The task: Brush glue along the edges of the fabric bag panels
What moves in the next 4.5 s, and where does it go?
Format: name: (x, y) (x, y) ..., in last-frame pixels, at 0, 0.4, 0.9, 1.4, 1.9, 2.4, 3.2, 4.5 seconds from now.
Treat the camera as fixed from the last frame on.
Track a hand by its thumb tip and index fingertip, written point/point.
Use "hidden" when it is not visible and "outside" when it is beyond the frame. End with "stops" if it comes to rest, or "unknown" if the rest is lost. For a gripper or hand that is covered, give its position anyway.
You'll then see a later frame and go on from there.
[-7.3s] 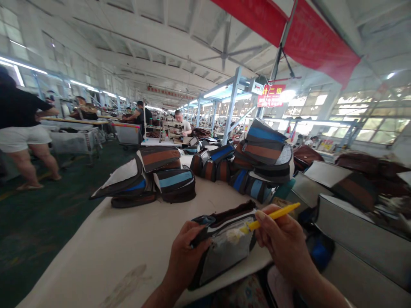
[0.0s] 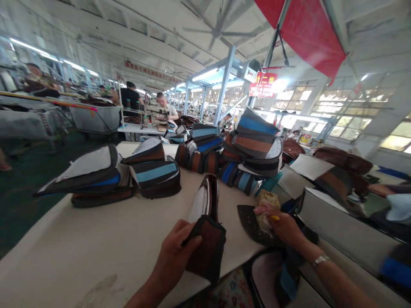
yellow-handled glue brush: (273, 217) (279, 219) (302, 238) (288, 247) (289, 250) (275, 241) (276, 258) (329, 257)
bag panel stack with patterned lining and brown and blue stripes: (204, 229) (222, 229) (224, 232) (224, 234) (220, 236) (222, 240) (203, 232) (200, 260)
left hand: (202, 236)/(205, 237) (230, 236)/(234, 234) (229, 235)/(232, 242) (233, 237)/(236, 243) (236, 251)/(239, 238) (240, 260)/(244, 246) (193, 248)/(187, 231) (168, 211)/(162, 219)
right hand: (269, 216)/(266, 217) (264, 216)/(262, 217) (280, 232)/(275, 230) (274, 240)/(270, 239) (279, 246)/(275, 248) (267, 238)/(266, 243) (267, 249)/(264, 245) (291, 240)/(292, 237)

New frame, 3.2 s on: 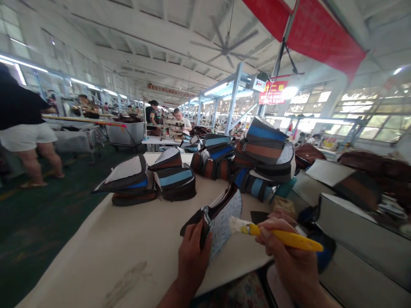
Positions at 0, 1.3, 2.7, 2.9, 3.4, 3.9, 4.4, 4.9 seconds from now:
yellow-handled glue brush: (273, 234) (303, 224) (277, 245) (282, 239) (287, 238) (267, 211) (277, 235) (257, 241)
bag panel stack with patterned lining and brown and blue stripes: (217, 222) (215, 242) (211, 239) (213, 240) stops
left hand: (209, 234)/(204, 221) (190, 202)/(185, 209) (226, 247)/(227, 240) (224, 245)/(226, 240) (223, 246)/(224, 246) (223, 252)/(226, 244) (234, 262)/(237, 259) (238, 267)/(238, 265)
right hand: (265, 227)/(265, 226) (279, 215)/(278, 211) (264, 238)/(259, 237) (267, 236)/(261, 234) (268, 233)/(264, 234) (256, 206)/(262, 214) (258, 233)/(263, 242) (249, 237)/(252, 243)

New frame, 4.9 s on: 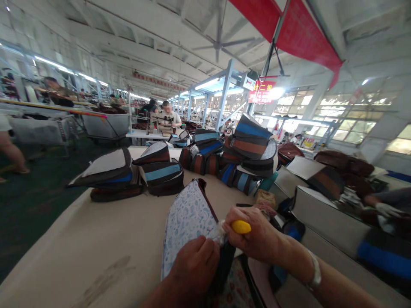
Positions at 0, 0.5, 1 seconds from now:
yellow-handled glue brush: (236, 227) (275, 214) (244, 220)
bag panel stack with patterned lining and brown and blue stripes: (195, 233) (209, 248) (208, 249)
left hand: (218, 253)/(219, 251) (174, 217)/(172, 218) (187, 235)/(191, 230)
right hand: (229, 224)/(232, 229) (270, 204)/(267, 209) (244, 211)/(244, 216)

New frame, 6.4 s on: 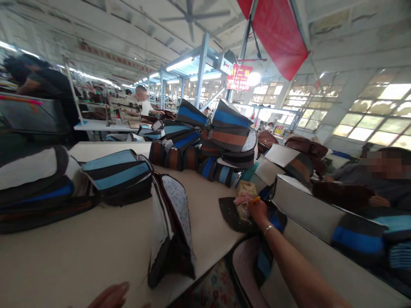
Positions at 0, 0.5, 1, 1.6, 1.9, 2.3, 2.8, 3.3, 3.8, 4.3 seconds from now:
yellow-handled glue brush: (252, 200) (258, 201) (249, 212) (267, 205) (229, 236) (262, 245) (267, 261) (243, 241) (248, 244) (226, 250)
bag panel stack with patterned lining and brown and blue stripes: (171, 229) (174, 225) (179, 219) (185, 226) (188, 230) (190, 230) (189, 230) (190, 234) stops
right hand: (248, 201)/(252, 201) (250, 202)/(254, 200) (242, 215)/(243, 211) (257, 200)/(255, 199) (217, 233)/(214, 234) (243, 240)/(238, 240) (254, 253)/(249, 255) (231, 238)/(226, 239) (229, 246)/(224, 247) (217, 243)/(217, 250)

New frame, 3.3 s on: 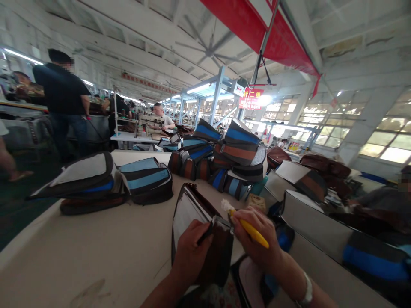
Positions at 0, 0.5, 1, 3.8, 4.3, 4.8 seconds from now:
yellow-handled glue brush: (245, 224) (248, 227) (232, 229) hidden (314, 260) (304, 244)
bag panel stack with patterned lining and brown and blue stripes: (201, 234) (201, 236) (200, 236) (202, 219) (193, 233) (192, 232)
left hand: (211, 234)/(216, 234) (217, 245)/(220, 240) (216, 251)/(218, 245) (151, 231)/(155, 218) (158, 225)/(159, 217) (222, 241)/(222, 231)
right hand: (236, 222)/(232, 221) (234, 227)/(231, 228) (226, 224)/(225, 229) unknown

